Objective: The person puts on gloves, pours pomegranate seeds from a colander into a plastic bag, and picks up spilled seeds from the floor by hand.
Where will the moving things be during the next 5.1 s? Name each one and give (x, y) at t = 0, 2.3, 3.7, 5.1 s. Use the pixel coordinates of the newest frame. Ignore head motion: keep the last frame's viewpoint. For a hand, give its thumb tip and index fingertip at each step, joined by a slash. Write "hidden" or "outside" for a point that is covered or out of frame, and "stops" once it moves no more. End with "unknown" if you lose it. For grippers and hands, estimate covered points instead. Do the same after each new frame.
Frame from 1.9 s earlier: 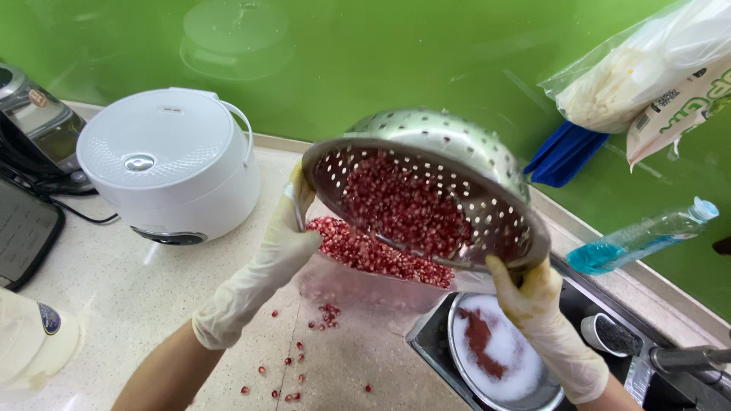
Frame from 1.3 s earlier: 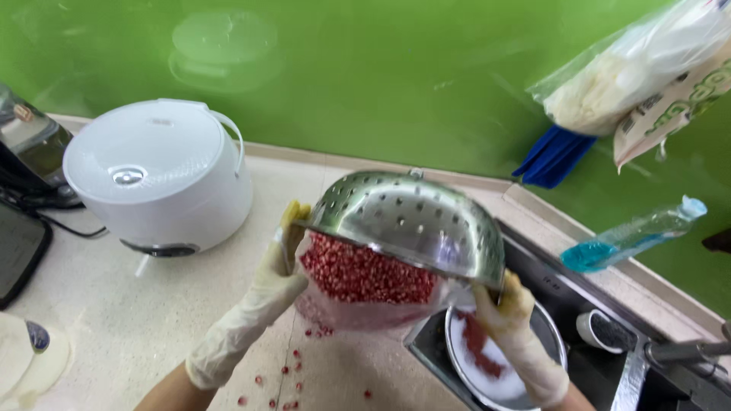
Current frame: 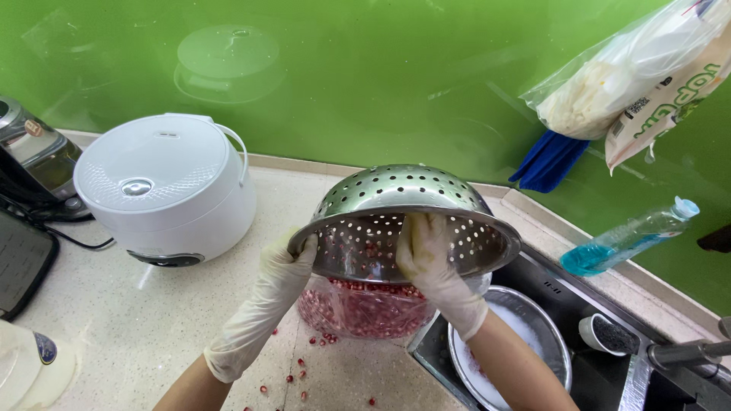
perforated steel colander: (404, 221) outside hidden hidden
left hand: (314, 240)/(317, 233) outside (251, 404)/(208, 362) (292, 353)/(287, 325)
right hand: (415, 221)/(405, 207) outside (327, 327)/(331, 302) (311, 353)/(310, 327)

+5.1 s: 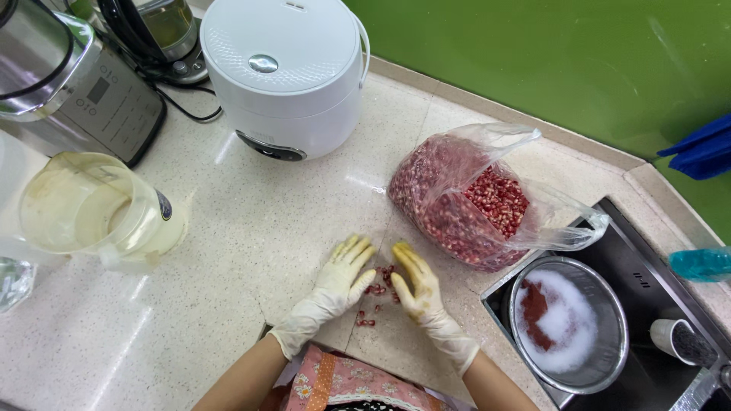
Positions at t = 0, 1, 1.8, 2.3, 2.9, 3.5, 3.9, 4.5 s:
handful of loose pomegranate seeds: (382, 288) hidden (474, 227) hidden hidden hidden hidden hidden
left hand: (373, 272)/(368, 244) (332, 286)/(323, 263) (387, 303)/(360, 258) (383, 306)/(387, 279) (342, 291)/(341, 268) (380, 310)/(375, 272) (375, 323)/(397, 299) (379, 305)/(385, 300)
right hand: (392, 276)/(392, 252) (343, 326)/(342, 282) (470, 200)/(466, 219) (514, 179)/(516, 166) (359, 289)/(374, 281) (412, 254)/(411, 261) (528, 167)/(524, 183) (483, 256)/(476, 245)

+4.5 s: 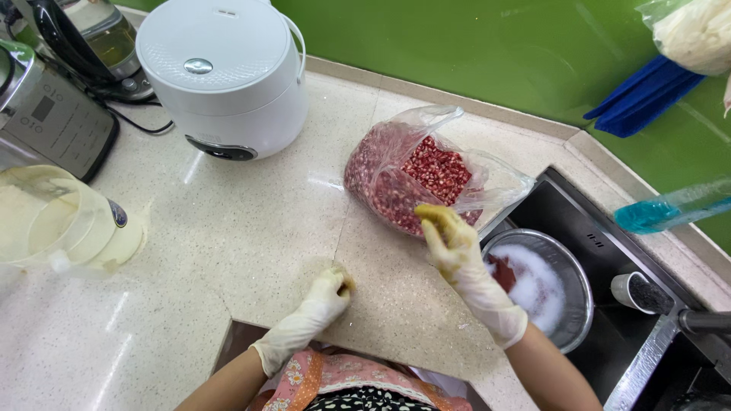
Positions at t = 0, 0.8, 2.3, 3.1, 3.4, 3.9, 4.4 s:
plastic bag of pomegranate seeds: (413, 177) (413, 177) (464, 306) (431, 310) (425, 307) (403, 281) (398, 283)
heap of pomegranate seeds: (419, 180) (419, 180) (478, 302) (450, 316) (426, 305) (404, 281) (398, 280)
small cluster of pomegranate seeds: hidden hidden (383, 182) (383, 182) (383, 182) (379, 175) (365, 175)
left hand: (346, 291)/(351, 286) (438, 161)/(441, 151) (571, 227)/(544, 246) (503, 256)/(505, 274) (376, 269)/(402, 262) (334, 253)/(361, 243) (324, 249)/(353, 241)
right hand: (425, 224)/(418, 215) (460, 260)/(463, 251) (542, 391)/(526, 377) (568, 248)/(563, 229) (438, 243)/(465, 197) (364, 192)/(380, 148) (358, 184)/(367, 179)

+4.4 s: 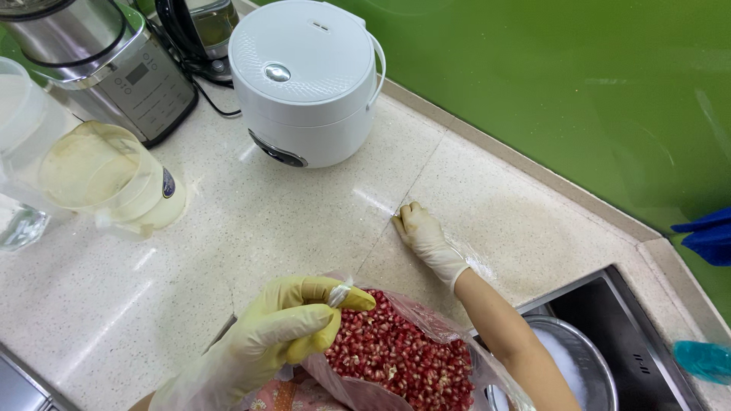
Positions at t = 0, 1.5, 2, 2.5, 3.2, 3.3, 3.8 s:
plastic bag of pomegranate seeds: (397, 356) hidden (383, 355) (386, 374) (382, 376) (381, 370) (368, 372)
heap of pomegranate seeds: (397, 357) hidden (389, 364) (386, 372) (382, 373) (379, 368) (368, 368)
right hand: (394, 219)/(404, 216) (362, 280)/(348, 251) (433, 260)/(404, 242) (437, 250)/(432, 243) (408, 266)/(400, 251) (390, 243)/(381, 230) (395, 239)/(392, 234)

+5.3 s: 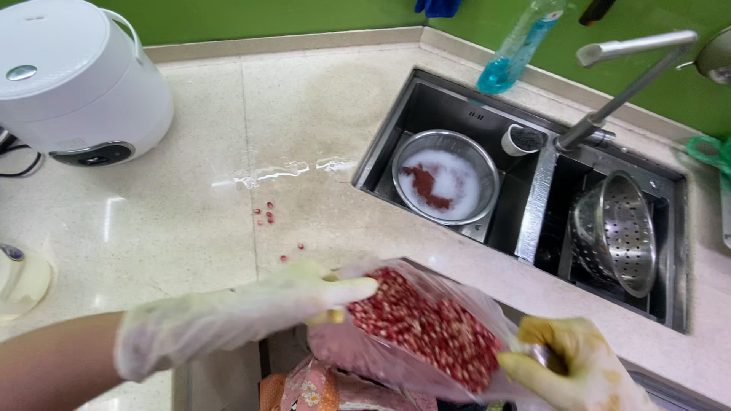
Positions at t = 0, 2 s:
plastic bag of pomegranate seeds: (417, 331) outside
heap of pomegranate seeds: (420, 328) outside

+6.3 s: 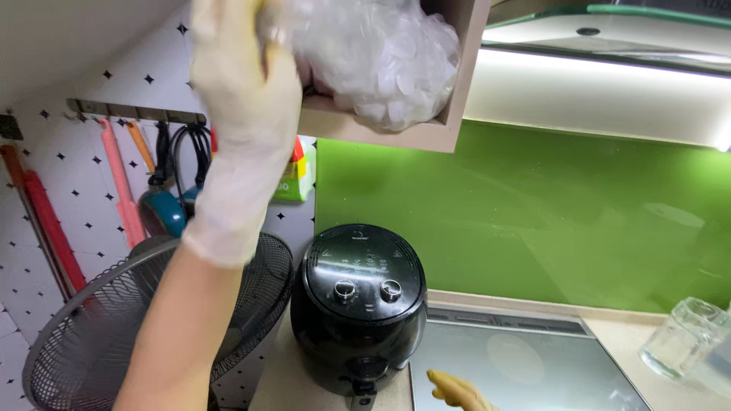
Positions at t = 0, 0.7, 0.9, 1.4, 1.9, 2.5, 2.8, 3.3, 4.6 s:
empty clear plastic bag: (299, 29) outside outside outside outside outside outside outside outside
left hand: (288, 48)/(281, 31) outside outside outside outside outside outside outside outside

